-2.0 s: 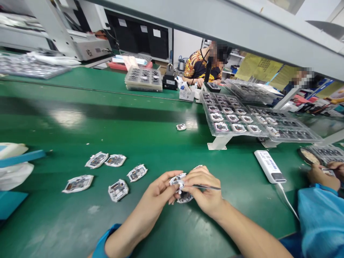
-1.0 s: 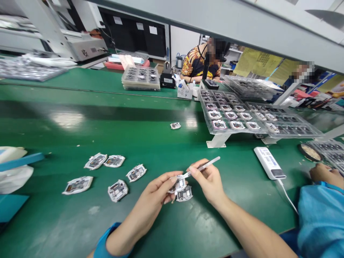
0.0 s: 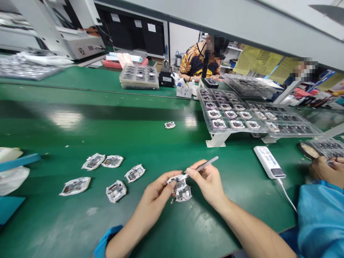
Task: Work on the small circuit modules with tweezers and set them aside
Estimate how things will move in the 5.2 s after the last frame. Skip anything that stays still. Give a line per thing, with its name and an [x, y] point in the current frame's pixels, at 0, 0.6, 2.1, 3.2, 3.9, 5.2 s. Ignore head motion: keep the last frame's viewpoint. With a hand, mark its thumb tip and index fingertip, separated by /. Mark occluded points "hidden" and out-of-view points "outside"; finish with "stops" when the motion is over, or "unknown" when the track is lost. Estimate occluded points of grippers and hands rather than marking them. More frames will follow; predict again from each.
metal tweezers: [202, 166] [202, 168] [202, 174] [200, 169] stops
right hand: [187, 170]/[190, 171] [187, 171]/[189, 173] [185, 175]/[185, 178] [186, 172]/[188, 173] stops

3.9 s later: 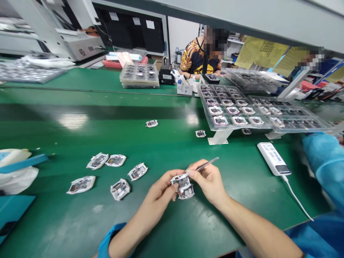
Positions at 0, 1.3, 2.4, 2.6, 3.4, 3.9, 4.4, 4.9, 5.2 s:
metal tweezers: [203, 166] [202, 167] [206, 166] [205, 167] [203, 171] [204, 168] [205, 169] [205, 173] [205, 172]
white circuit module: [181, 181] [179, 182] [173, 181] [161, 166] [135, 162] stops
white circuit module: [152, 123] [152, 123] [152, 123] [152, 123] [134, 122] [160, 138] [177, 173] [148, 127] [138, 130]
white circuit module: [200, 133] [200, 133] [200, 133] [200, 133] [200, 133] [200, 133] [200, 133] [200, 133] [182, 132]
left hand: [181, 182]/[185, 175] [181, 180]/[186, 176] [179, 175]/[182, 173] [164, 162]/[168, 158] [141, 124]/[131, 117] [163, 142]/[155, 136] [177, 168]/[172, 157] [152, 130]/[149, 126] [173, 132]/[171, 127]
right hand: [187, 171]/[190, 172] [186, 173]/[190, 173] [196, 165]/[198, 166] [195, 168]/[196, 168] [190, 172]/[191, 172] [192, 169]/[193, 169] [193, 169]/[194, 169] [192, 174]/[193, 174] [192, 172]/[193, 173]

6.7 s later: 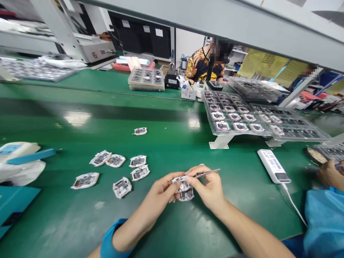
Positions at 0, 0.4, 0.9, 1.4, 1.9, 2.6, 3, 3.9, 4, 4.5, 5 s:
metal tweezers: [202, 174] [202, 169] [205, 173] [204, 168] [205, 168] [205, 170] [207, 171] [204, 169] stops
left hand: [186, 181]/[187, 176] [181, 176]/[185, 175] [181, 174]/[185, 174] [186, 181]/[185, 172] [186, 182]/[186, 173] [186, 176]/[185, 173] [180, 173]/[184, 173] [181, 180]/[186, 176] [181, 181]/[187, 176] stops
right hand: [186, 178]/[188, 178] [189, 171]/[192, 173] [188, 176]/[190, 175] [191, 169]/[194, 171] [191, 169]/[194, 170] [190, 171]/[192, 174] [191, 173]/[192, 174] [189, 172]/[192, 173] [189, 172]/[192, 173] [189, 175]/[193, 176] [188, 175]/[192, 176]

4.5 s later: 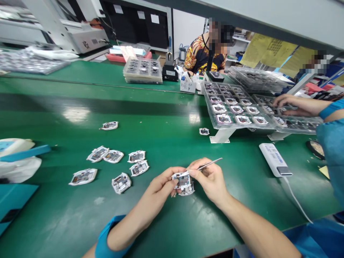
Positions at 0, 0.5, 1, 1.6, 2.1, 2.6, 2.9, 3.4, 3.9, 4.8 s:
metal tweezers: [204, 166] [203, 167] [203, 166] [204, 167] [204, 166] [207, 164] [205, 166] [207, 180] [206, 170] [205, 170]
left hand: [181, 177]/[187, 173] [181, 178]/[184, 175] [181, 177]/[184, 177] [181, 177]/[183, 177] [183, 180]/[188, 172] [177, 170]/[182, 170] [179, 171]/[184, 176] [178, 171]/[181, 176] [180, 172]/[183, 178] [183, 173]/[182, 182]
right hand: [188, 171]/[192, 171] [188, 171]/[192, 171] [188, 170]/[192, 171] [189, 172]/[192, 172] [189, 171]/[192, 172] [191, 167]/[193, 165] [188, 170]/[191, 168] [187, 181]/[188, 181] [189, 174]/[191, 174] [187, 176]/[190, 176]

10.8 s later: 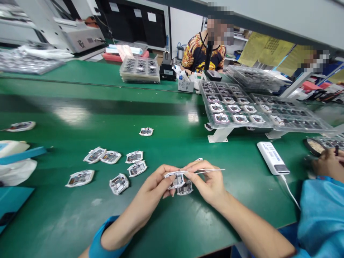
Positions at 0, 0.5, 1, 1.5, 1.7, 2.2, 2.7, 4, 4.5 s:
metal tweezers: [203, 171] [201, 174] [204, 174] [208, 170] [206, 177] [200, 191] [203, 212] [207, 166] [200, 169]
white circuit module: [176, 178] [174, 180] [175, 178] [174, 174] [174, 163] [128, 131] [153, 129] stops
white circuit module: [146, 132] [146, 132] [146, 132] [146, 132] [146, 132] [146, 132] [183, 151] [183, 191] [153, 188]
left hand: [180, 172]/[180, 175] [180, 174]/[181, 176] [179, 175]/[181, 173] [181, 179]/[179, 171] [178, 170]/[177, 162] [154, 124]/[150, 117] [179, 150]/[172, 138] [185, 177]/[180, 163] [184, 185]/[179, 171]
right hand: [186, 174]/[187, 173] [185, 176]/[186, 178] [186, 176]/[186, 176] [190, 173]/[193, 171] [190, 178]/[191, 178] [185, 190]/[183, 194] [181, 215]/[180, 216] [194, 168]/[194, 168] [186, 173]/[188, 172]

